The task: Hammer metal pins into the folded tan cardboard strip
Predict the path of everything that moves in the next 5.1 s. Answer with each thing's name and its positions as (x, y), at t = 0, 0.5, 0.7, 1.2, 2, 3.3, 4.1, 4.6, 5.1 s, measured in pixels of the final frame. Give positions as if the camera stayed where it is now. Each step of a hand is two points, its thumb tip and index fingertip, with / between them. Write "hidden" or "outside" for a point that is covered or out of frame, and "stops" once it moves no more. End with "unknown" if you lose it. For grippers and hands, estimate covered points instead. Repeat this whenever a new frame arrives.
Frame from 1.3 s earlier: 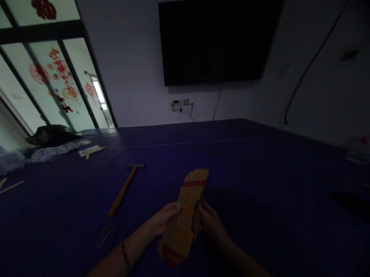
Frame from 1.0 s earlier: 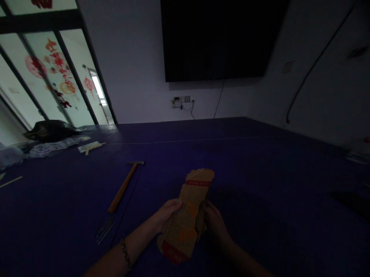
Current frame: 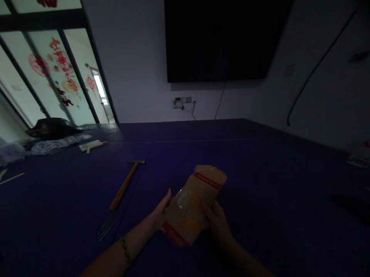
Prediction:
folded tan cardboard strip: (194, 205) (203, 193) (202, 191) (199, 191) (198, 195) (195, 192) (196, 192) (192, 191) (183, 197)
left hand: (173, 190)/(188, 201) (187, 208)/(182, 196) (183, 203)/(179, 193) (173, 198)/(174, 186) (182, 200)/(180, 194) (180, 199)/(180, 193) (178, 194)/(178, 192) (178, 196)/(178, 193) unknown
right hand: (203, 202)/(201, 195) (209, 201)/(207, 195) (208, 199)/(207, 198) (204, 201)/(203, 199) (201, 212)/(200, 211) (201, 203)/(200, 205) (201, 205)/(202, 205) (206, 203)/(208, 197) (203, 200)/(208, 195)

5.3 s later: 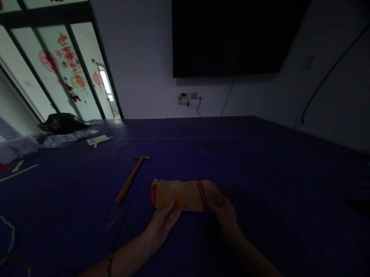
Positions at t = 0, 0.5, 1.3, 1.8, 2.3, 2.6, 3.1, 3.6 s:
folded tan cardboard strip: (187, 195) (189, 200) (195, 203) stops
wooden-handled hammer: (131, 178) (131, 178) (131, 178) (131, 178) (132, 176) (132, 175) (153, 160) (218, 218)
left hand: (175, 204)/(176, 206) (194, 228)/(203, 211) (195, 220)/(205, 215) (187, 204)/(192, 192) (133, 184)/(126, 184) (133, 182)/(129, 183) (151, 174)/(150, 179) (190, 235)/(200, 252)
right hand: (208, 200)/(214, 195) (210, 203)/(216, 199) (205, 204)/(202, 194) (207, 202)/(205, 193) (204, 205)/(199, 198) (206, 204)/(201, 198) (208, 202)/(203, 197) (206, 217)/(195, 200)

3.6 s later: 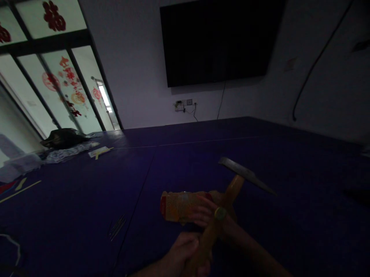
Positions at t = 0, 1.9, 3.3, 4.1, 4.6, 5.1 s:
wooden-handled hammer: (219, 217) hidden (253, 232) (242, 234) (247, 242) (245, 243)
left hand: (193, 238)/(205, 255) (109, 231)/(109, 241) (210, 201)/(209, 205) (211, 199)/(212, 202) (211, 200)/(212, 203) (213, 200)/(215, 204)

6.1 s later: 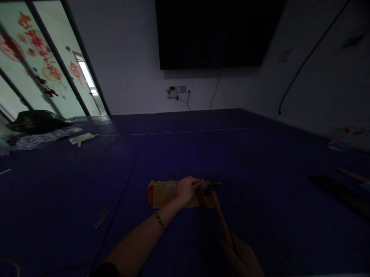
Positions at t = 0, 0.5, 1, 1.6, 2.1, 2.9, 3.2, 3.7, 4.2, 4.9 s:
wooden-handled hammer: (223, 223) (224, 224) (230, 208) (219, 210) (222, 205) (239, 179) (240, 183) (242, 183) (238, 183) (235, 184)
left hand: (201, 183)/(202, 183) (201, 183)/(201, 184) (202, 184)/(202, 184) (203, 184)/(201, 185) (202, 184)/(202, 185) (201, 187)/(200, 183) (202, 192)/(197, 178) (155, 196)/(158, 193) (97, 210)/(101, 210) (101, 208)/(103, 211)
right hand: (220, 239)/(219, 247) (219, 239)/(219, 248) (222, 221)/(224, 232) (212, 215)/(216, 227) (213, 214)/(218, 226) (230, 174)/(234, 179) (233, 175)/(241, 183) (234, 175)/(242, 182) (230, 175)/(238, 183) (227, 175)/(235, 185)

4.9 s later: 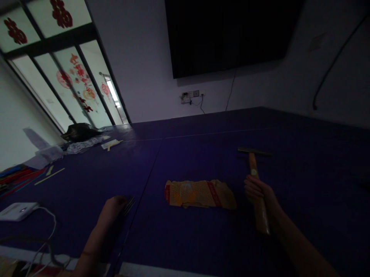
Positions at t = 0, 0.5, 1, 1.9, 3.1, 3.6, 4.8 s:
wooden-handled hammer: (257, 188) (255, 189) (254, 189) (247, 191) (242, 195) (235, 202) (234, 208)
thin metal pin: hidden hidden hidden (204, 182) (211, 187) (212, 187) (215, 187)
left hand: (126, 203)/(128, 205) (125, 204)/(127, 208) (125, 203)/(127, 203) (203, 182)/(201, 184) (211, 188)/(212, 188) (212, 188)/(212, 188) (214, 188)/(214, 188)
right hand: (246, 178)/(257, 189) (245, 178)/(257, 189) (245, 178)/(254, 188) (238, 179)/(245, 189) (233, 184)/(240, 192) (224, 203)/(229, 208) (230, 218)/(234, 228)

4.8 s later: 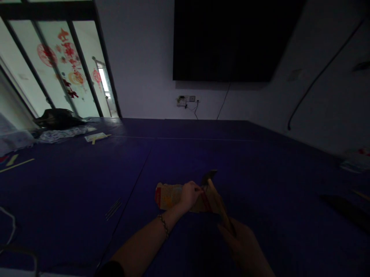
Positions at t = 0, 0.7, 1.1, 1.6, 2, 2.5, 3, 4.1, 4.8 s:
wooden-handled hammer: (223, 213) (220, 213) (220, 214) (236, 190) (242, 195) (244, 195) (240, 195) (236, 197) (237, 197)
thin metal pin: hidden hidden hidden hidden hidden hidden hidden (152, 196) (170, 191)
left hand: (202, 192)/(203, 192) (202, 192)/(203, 192) (203, 191)/(203, 191) (202, 192)/(203, 191) (201, 194)/(201, 182) (155, 181)/(160, 182) (109, 205)/(111, 208) (150, 195)/(150, 194) (170, 192)/(169, 184)
right hand: (219, 223)/(221, 232) (218, 222)/(221, 232) (217, 222)/(221, 233) (227, 186)/(232, 194) (235, 186)/(244, 194) (235, 183)/(242, 193) (232, 186)/(235, 193) (227, 188)/(234, 195) (229, 188)/(234, 194)

